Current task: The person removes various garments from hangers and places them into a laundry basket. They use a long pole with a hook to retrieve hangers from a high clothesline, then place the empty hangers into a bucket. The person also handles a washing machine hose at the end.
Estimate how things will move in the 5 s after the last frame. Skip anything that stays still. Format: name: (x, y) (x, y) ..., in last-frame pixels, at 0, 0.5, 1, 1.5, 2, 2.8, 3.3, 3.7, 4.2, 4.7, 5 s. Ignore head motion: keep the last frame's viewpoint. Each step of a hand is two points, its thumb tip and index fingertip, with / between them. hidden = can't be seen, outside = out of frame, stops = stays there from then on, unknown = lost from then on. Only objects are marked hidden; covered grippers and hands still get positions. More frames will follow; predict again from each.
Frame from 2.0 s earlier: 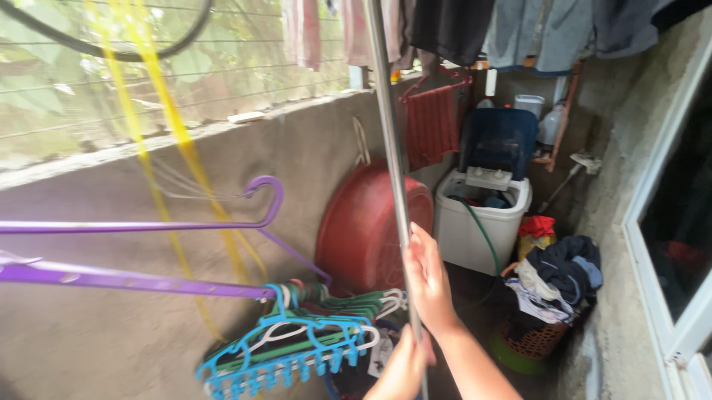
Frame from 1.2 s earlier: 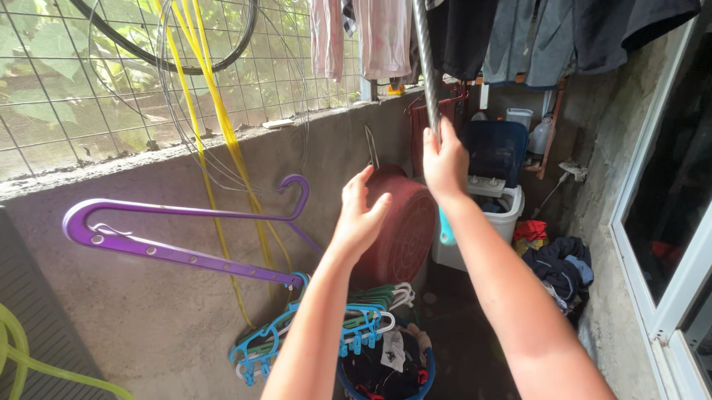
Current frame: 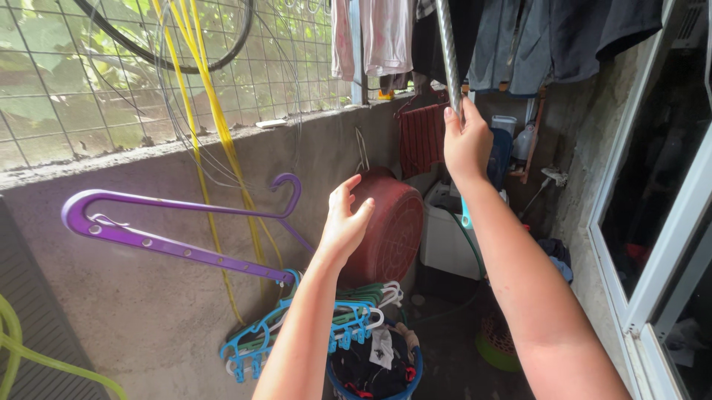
metal pole with teal hook: (453, 87) (437, 115) (455, 175) (508, 205) (533, 266) (611, 363) (606, 355) (588, 348) stops
pale pink pants: (373, 39) (363, 10) (363, 59) (465, 185) (509, 254) (497, 304) (479, 323) (464, 317) (386, 332) (262, 330) (130, 388)
dark gray plastic hanger: hidden hidden hidden (520, 35) (513, 144) (463, 269) (449, 302) (446, 301) (374, 266) (396, 235) (409, 216)
left hand: (371, 202)/(358, 177) (347, 197)/(313, 162) (340, 192)/(306, 164) (480, 300)/(481, 277) (472, 162)/(455, 142) (441, 284)/(431, 280) (428, 313)/(419, 311) (418, 319)/(409, 317) (322, 332)/(313, 319) (229, 362)/(222, 347) outside
right hand: (449, 109)/(458, 97) (433, 162)/(440, 147) (441, 267)/(448, 254) (501, 219)/(511, 204) (529, 304)/(532, 295) (605, 347)/(623, 354) (607, 332)/(632, 339) (516, 289)/(514, 276) (443, 243)/(433, 250) (392, 206)/(390, 221) (445, 226)/(428, 236)

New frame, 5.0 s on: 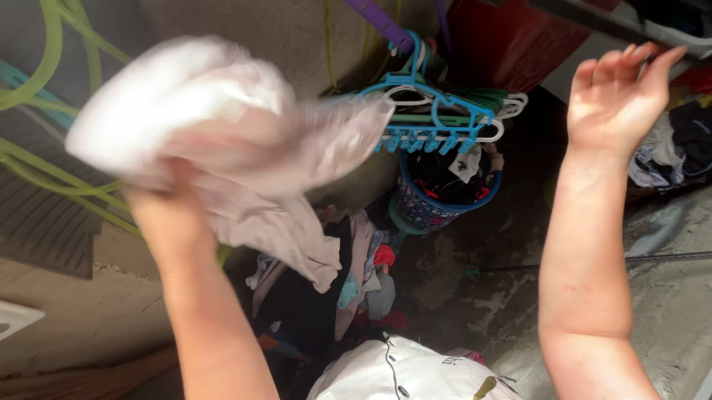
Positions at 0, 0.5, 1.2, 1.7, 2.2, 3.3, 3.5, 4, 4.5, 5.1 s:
metal pole with teal hook: (645, 259) (645, 259) (645, 259) (688, 274) (577, 148) outside outside outside outside outside
pale pink pants: (222, 139) (323, 278) (387, 225) hidden hidden hidden hidden hidden hidden hidden
dark gray plastic hanger: (612, 22) (431, 104) (385, 119) stops
left hand: (194, 164)/(194, 147) (315, 241)/(303, 237) (495, 200)/(497, 198) (567, 233)/(572, 232) (529, 241)/(529, 217) outside outside outside outside (661, 50)/(672, 2)
right hand: (682, 54)/(639, 63) (503, 123)/(488, 131) (586, 191)/(581, 185) outside (598, 173)/(600, 167) outside outside outside outside outside

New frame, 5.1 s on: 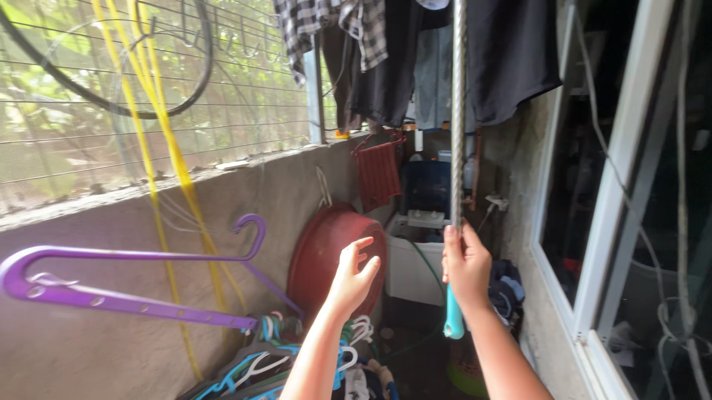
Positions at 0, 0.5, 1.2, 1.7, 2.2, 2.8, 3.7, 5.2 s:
metal pole with teal hook: (457, 167) (362, 149) (321, 137) (216, 193) (97, 239) (57, 216) outside (473, 265)
white printed T-shirt: hidden hidden hidden outside outside (61, 93) (367, 220) (481, 305)
left hand: (379, 261)/(371, 239) (302, 273)/(294, 250) (263, 280)/(255, 257) (234, 270)/(242, 255) (171, 285)/(178, 262) (122, 283)/(144, 268) (261, 234)/(266, 213) (435, 240)/(424, 234)
right hand: (448, 229)/(445, 221) (362, 183)/(361, 174) (331, 175)/(332, 174) (247, 259)/(245, 233) (137, 339)/(135, 288) (63, 291)/(70, 232) (359, 253)/(351, 235) (504, 317)/(494, 313)

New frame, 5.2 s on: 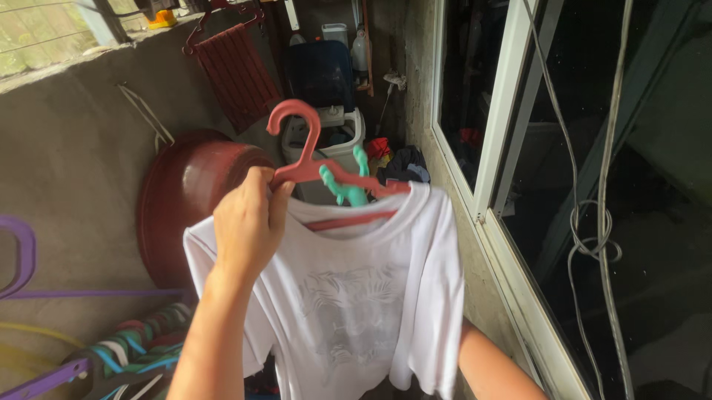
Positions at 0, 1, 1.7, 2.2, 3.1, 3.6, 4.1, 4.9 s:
metal pole with teal hook: (352, 196) (467, 244) (453, 244) (453, 244) (453, 244) (453, 244) (453, 244) (450, 219)
white printed T-shirt: (345, 300) (394, 207) (288, 293) outside outside outside outside outside
red plastic hanger: (323, 178) (336, 234) (284, 265) (133, 282) (147, 381) (86, 390) (138, 369) (138, 369)
left hand: (288, 182)/(270, 176) (320, 243)/(309, 246) (259, 291)/(248, 294) outside outside outside outside (370, 261)/(369, 255)
right hand: (394, 252)/(384, 248) (470, 224)/(478, 223) (364, 229)/(351, 224) (273, 207)/(242, 242) (222, 320)/(205, 332) (191, 335)/(178, 345) (345, 304)/(341, 298) (443, 204)/(446, 204)

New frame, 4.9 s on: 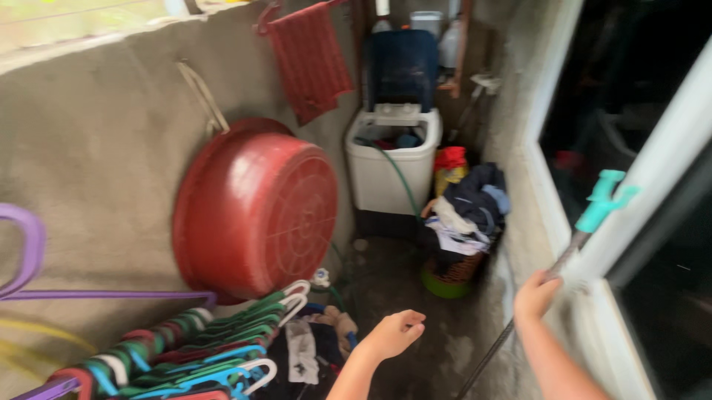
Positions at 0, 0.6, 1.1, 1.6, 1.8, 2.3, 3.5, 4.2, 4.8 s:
metal pole with teal hook: (540, 289) (238, 205) outside hidden hidden hidden hidden hidden hidden
left hand: (421, 328)/(421, 316) (272, 261)/(276, 260) outside unknown
right hand: (534, 268)/(538, 268) (247, 225)/(227, 211) outside outside unknown

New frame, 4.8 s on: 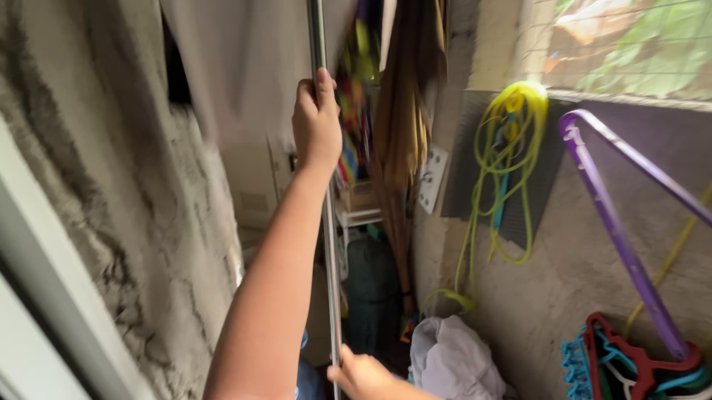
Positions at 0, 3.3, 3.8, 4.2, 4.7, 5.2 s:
metal pole with teal hook: (328, 200) outside stops
cream white shirt on dark hanger: (250, 61) (317, 259) (360, 302) (364, 290) (375, 297) (382, 311)
blue clip hanger with socks: (362, 78) (303, 372) (347, 229) (372, 318) (373, 331) (388, 341)
left hand: (325, 77)/(333, 104) (270, 196)/(255, 200) (340, 282)/(332, 274) (368, 281)/(342, 261) (372, 264)/(366, 257) (374, 277)/(367, 273)
right hand: (332, 362)/(337, 344) outside (326, 263)/(328, 269) (381, 298)/(377, 293) (382, 304)/(378, 299) (385, 304)/(385, 290)

